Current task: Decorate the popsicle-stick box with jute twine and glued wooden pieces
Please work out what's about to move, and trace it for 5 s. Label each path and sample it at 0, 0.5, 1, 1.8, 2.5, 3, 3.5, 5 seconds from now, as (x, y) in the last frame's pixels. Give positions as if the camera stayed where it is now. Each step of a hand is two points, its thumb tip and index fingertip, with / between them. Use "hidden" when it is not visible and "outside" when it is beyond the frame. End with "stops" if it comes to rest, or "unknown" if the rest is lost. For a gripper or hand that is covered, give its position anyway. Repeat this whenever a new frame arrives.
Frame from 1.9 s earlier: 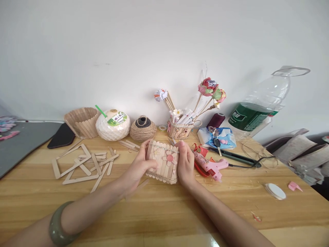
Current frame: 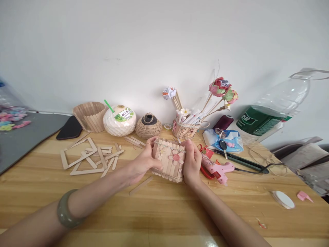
length of jute twine: hidden hidden hidden (161, 168) (150, 160) (176, 188) stops
left hand: (162, 167)/(161, 139) (166, 166)/(161, 138) (167, 167)/(163, 137) (169, 163)/(168, 167) (158, 142)/(151, 147) (164, 158)/(158, 136) (161, 158)/(158, 137) (160, 159)/(159, 135)
right hand: (188, 140)/(184, 150) (189, 140)/(184, 150) (190, 139)/(185, 149) (186, 138)/(185, 150) (190, 136)/(189, 147) (183, 141)/(180, 152) (183, 142)/(180, 154) (185, 144)/(184, 158)

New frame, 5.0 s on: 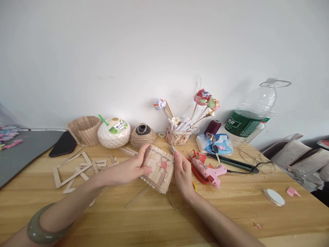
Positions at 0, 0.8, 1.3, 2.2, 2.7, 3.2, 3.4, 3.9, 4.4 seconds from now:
popsicle-stick box with pink flower decoration: (158, 169) (159, 169) (160, 169) (160, 169) (160, 170) (162, 171) (166, 174) (166, 171) (163, 159)
length of jute twine: (170, 196) (172, 198) (172, 196) (172, 199) (171, 199) (171, 198) (173, 194) (176, 183) (179, 172)
left hand: (153, 167)/(152, 144) (158, 170)/(152, 148) (155, 168)/(153, 148) (154, 176)/(154, 149) (153, 176)/(154, 150) (154, 181)/(153, 150) (156, 187)/(156, 150) (149, 186)/(161, 157) (151, 162)/(151, 151)
right hand: (176, 151)/(176, 164) (178, 151)/(177, 163) (178, 150)/(177, 161) (177, 150)/(176, 163) (177, 149)/(175, 163) (177, 151)/(176, 164) (181, 152)/(184, 167) (186, 161)/(186, 177) (190, 144)/(188, 152)

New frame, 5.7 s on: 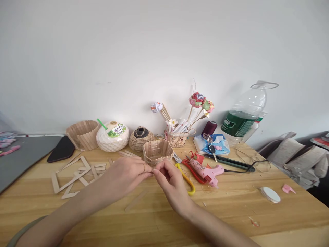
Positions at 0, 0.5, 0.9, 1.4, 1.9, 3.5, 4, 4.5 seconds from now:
length of jute twine: (153, 171) (150, 175) (149, 189) (156, 181) (161, 183) hidden (160, 181) (160, 180)
popsicle-stick holder with fabric flowers: (176, 137) (176, 137) (176, 137) (176, 137) (176, 133) (206, 137) stops
left hand: (151, 172)/(152, 176) (150, 173)/(149, 180) (152, 190)/(150, 198) (145, 173)/(136, 184) (148, 172)/(141, 180) unknown
right hand: (155, 169)/(157, 177) (150, 173)/(151, 182) (149, 187)/(152, 201) (167, 153)/(167, 161) (171, 131)/(173, 137) (230, 147)/(225, 155) (228, 147)/(220, 150) (228, 147)/(222, 154)

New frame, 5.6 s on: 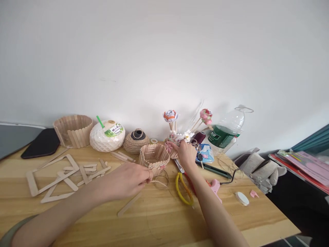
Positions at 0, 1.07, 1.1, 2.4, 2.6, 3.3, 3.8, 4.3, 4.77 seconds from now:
length of jute twine: (161, 183) (169, 179) (169, 179) (169, 180) (170, 182) (165, 185) (167, 190) stops
popsicle-stick holder with fabric flowers: (177, 148) (171, 145) stops
left hand: (143, 180)/(144, 187) (161, 189)/(158, 195) (162, 189)/(158, 195) (161, 195)/(164, 199) (160, 198)/(163, 203) (154, 193)/(156, 197) (167, 214)/(166, 210) (163, 228)/(158, 235) (161, 221)/(157, 228)
right hand: (171, 141)/(180, 146) (163, 191)/(163, 201) (163, 192)/(164, 201) (169, 198)/(167, 203) (170, 204)/(168, 210) (174, 215)/(170, 223) (174, 215)/(171, 220) (170, 223)/(171, 229) (170, 221)/(167, 224)

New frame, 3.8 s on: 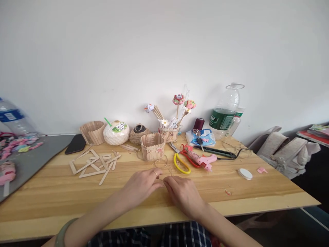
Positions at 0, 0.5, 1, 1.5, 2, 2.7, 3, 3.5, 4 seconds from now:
left hand: (160, 179)/(161, 179) (157, 189)/(155, 195) (157, 185)/(155, 192) (157, 182)/(162, 187) (154, 178)/(156, 182) (152, 179)/(155, 182) (152, 182)/(154, 185) (151, 177)/(152, 184) (148, 175)/(151, 180)
right hand: (167, 182)/(167, 187) (165, 188)/(167, 193) (164, 186)/(164, 189) (165, 183)/(166, 186) (160, 181)/(158, 182) (160, 182)/(158, 186) (160, 183)/(158, 186) (159, 180)/(158, 183) (157, 176)/(159, 182)

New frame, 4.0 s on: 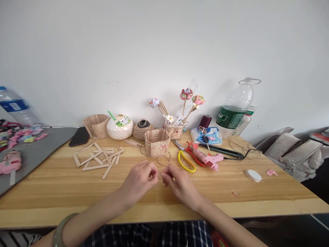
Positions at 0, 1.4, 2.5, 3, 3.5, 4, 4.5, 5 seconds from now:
length of jute twine: (164, 162) (168, 164) hidden hidden (161, 162) (167, 167) (168, 171) (169, 172)
left hand: (153, 172)/(156, 177) (156, 148)/(155, 140) (155, 147)/(160, 139) stops
right hand: (163, 174)/(164, 180) (161, 147)/(159, 149) (159, 150)/(156, 148) (163, 150)/(156, 145) (161, 152)/(158, 151) (158, 146)/(156, 146) (160, 148)/(153, 146) (159, 148)/(153, 146)

